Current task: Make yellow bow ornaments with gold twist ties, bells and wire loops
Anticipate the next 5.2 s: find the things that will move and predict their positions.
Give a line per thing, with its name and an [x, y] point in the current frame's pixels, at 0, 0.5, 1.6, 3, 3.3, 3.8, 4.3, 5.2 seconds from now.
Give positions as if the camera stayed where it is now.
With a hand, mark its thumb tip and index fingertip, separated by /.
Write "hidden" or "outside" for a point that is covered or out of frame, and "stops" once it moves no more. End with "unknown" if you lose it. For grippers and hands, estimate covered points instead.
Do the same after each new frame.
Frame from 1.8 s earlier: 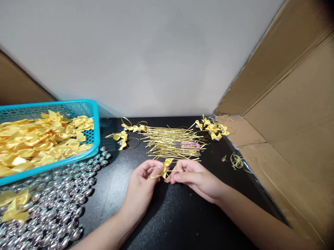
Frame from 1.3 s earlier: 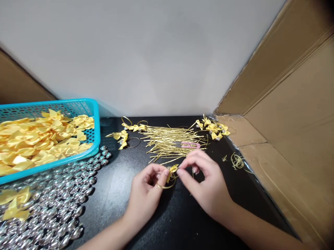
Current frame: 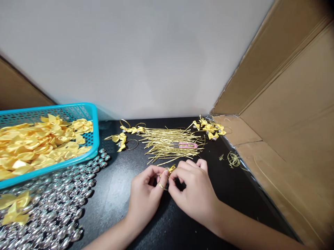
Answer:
yellow bow with gold tie loop and bell: [170, 172] [170, 177] [167, 178] [168, 173] [168, 171] [168, 168] [168, 169] [171, 172]
left hand: [168, 173]/[168, 177] [170, 175]/[170, 181] [171, 177]/[171, 182] [168, 174]/[169, 176] [167, 172]/[168, 172] [166, 170]/[167, 170] [166, 171]/[168, 172] [165, 176]/[169, 177]
right hand: [173, 176]/[175, 186] [174, 170]/[177, 177] [174, 175]/[176, 183] [174, 178]/[176, 186] [175, 179]/[174, 186] [182, 163]/[180, 168] [171, 174]/[169, 186] [171, 177]/[170, 180]

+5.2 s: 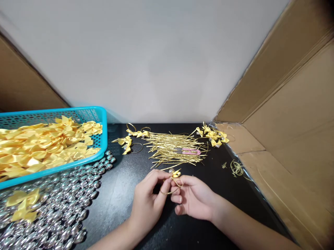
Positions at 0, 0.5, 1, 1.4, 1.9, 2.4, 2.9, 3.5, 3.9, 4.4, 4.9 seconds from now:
yellow bow with gold tie loop and bell: [175, 177] [169, 173] [170, 174] [172, 175] [170, 175] [170, 174] [173, 176] [172, 185] [172, 183] stops
left hand: [168, 181]/[173, 182] [169, 172]/[168, 175] [170, 173]/[169, 177] [171, 175]/[169, 178] [169, 173]/[168, 177] [169, 173]/[168, 176] [171, 176]/[171, 179] [178, 183]/[178, 188] [178, 182]/[180, 185] [180, 185]/[179, 186] [179, 182]/[178, 186]
right hand: [174, 183]/[174, 186] [182, 201]/[183, 201] [176, 187]/[180, 188] [173, 183]/[172, 187] [181, 196]/[179, 195] [181, 195]/[184, 187] [184, 163]/[183, 168] [173, 181]/[176, 181] [174, 179]/[178, 182] [174, 181]/[177, 183] [176, 180]/[175, 181]

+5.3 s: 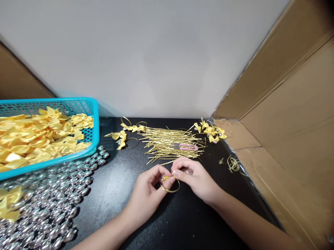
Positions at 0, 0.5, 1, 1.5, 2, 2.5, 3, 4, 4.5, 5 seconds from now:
yellow bow with gold tie loop and bell: [168, 179] [168, 179] [168, 180] [173, 179] [174, 180] [175, 183] [177, 185] [179, 184] [177, 183] [176, 186]
left hand: [175, 179]/[171, 183] [174, 179]/[169, 182] [174, 179]/[168, 180] [174, 179]/[169, 181] [174, 178]/[167, 181] [175, 182]/[169, 185] [178, 184]/[171, 187] [180, 189]/[177, 187] [177, 183]/[175, 186] [174, 187]/[174, 189]
right hand: [171, 173]/[174, 177] [172, 174]/[173, 177] [172, 175]/[173, 179] [173, 167]/[174, 170] [174, 164]/[176, 166] [180, 154]/[182, 155] [185, 148]/[188, 150] [191, 144]/[193, 146] [190, 148]/[192, 149] [191, 150]/[193, 152]

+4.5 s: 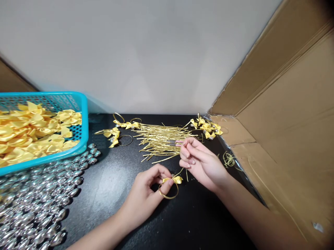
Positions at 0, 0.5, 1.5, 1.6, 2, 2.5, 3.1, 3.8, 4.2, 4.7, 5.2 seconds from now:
left hand: [173, 180]/[171, 183] [169, 184]/[170, 186] [168, 188]/[171, 185] [170, 185]/[171, 184] [172, 181]/[170, 184] [171, 183]/[173, 182] [173, 184]/[177, 185] [170, 184]/[179, 173] [170, 188]/[181, 176] [165, 193]/[179, 173] [163, 177]/[177, 176]
right hand: [185, 145]/[187, 146] [186, 147]/[188, 149] [195, 140]/[197, 142] [195, 140]/[197, 142] [195, 141]/[197, 144] [194, 142]/[197, 146] [197, 138]/[197, 141] [175, 165]/[175, 166] [184, 154]/[184, 155] [177, 176]/[180, 178] [170, 173]/[169, 173]

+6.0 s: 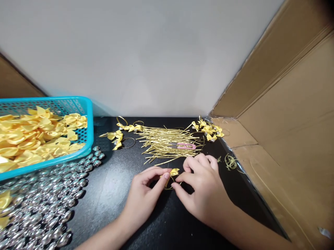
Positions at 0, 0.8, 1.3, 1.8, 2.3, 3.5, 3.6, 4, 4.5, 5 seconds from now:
yellow bow with gold tie loop and bell: [173, 174] [171, 176] [171, 175] [175, 182] [170, 174] [172, 177] [169, 174] [169, 174] [171, 175] [171, 178]
left hand: [171, 175]/[174, 176] [171, 176]/[175, 177] [168, 175]/[167, 162] [170, 182]/[171, 175] [165, 175]/[163, 169] [165, 179]/[165, 182] [164, 176]/[163, 178] [164, 175]/[166, 167] [167, 175]/[166, 169] [170, 176]/[166, 176]
right hand: [175, 183]/[179, 187] [176, 173]/[177, 180] [179, 170]/[178, 178] [179, 168]/[179, 174] [177, 176]/[179, 183] [179, 163]/[183, 172] [176, 169]/[180, 179] [174, 185]/[174, 192] [175, 166]/[173, 167] [170, 172]/[172, 176]

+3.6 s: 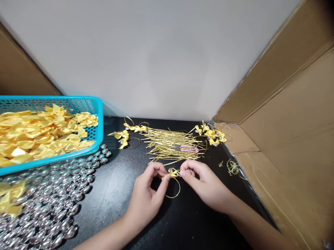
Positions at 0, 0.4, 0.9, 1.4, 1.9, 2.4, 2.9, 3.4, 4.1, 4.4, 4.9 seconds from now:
left hand: [167, 177]/[167, 178] [168, 175]/[170, 167] [171, 175]/[170, 169] [173, 177]/[170, 176] [173, 177]/[169, 174] [174, 176]/[169, 176] stops
right hand: [179, 171]/[183, 180] [177, 186]/[176, 193] [178, 167]/[176, 169] [174, 173]/[175, 177] [176, 173]/[177, 178] [176, 175]/[178, 181] [175, 175]/[176, 181] [178, 161]/[179, 165] [189, 148]/[190, 150] [191, 147]/[193, 151] [192, 147]/[195, 151]

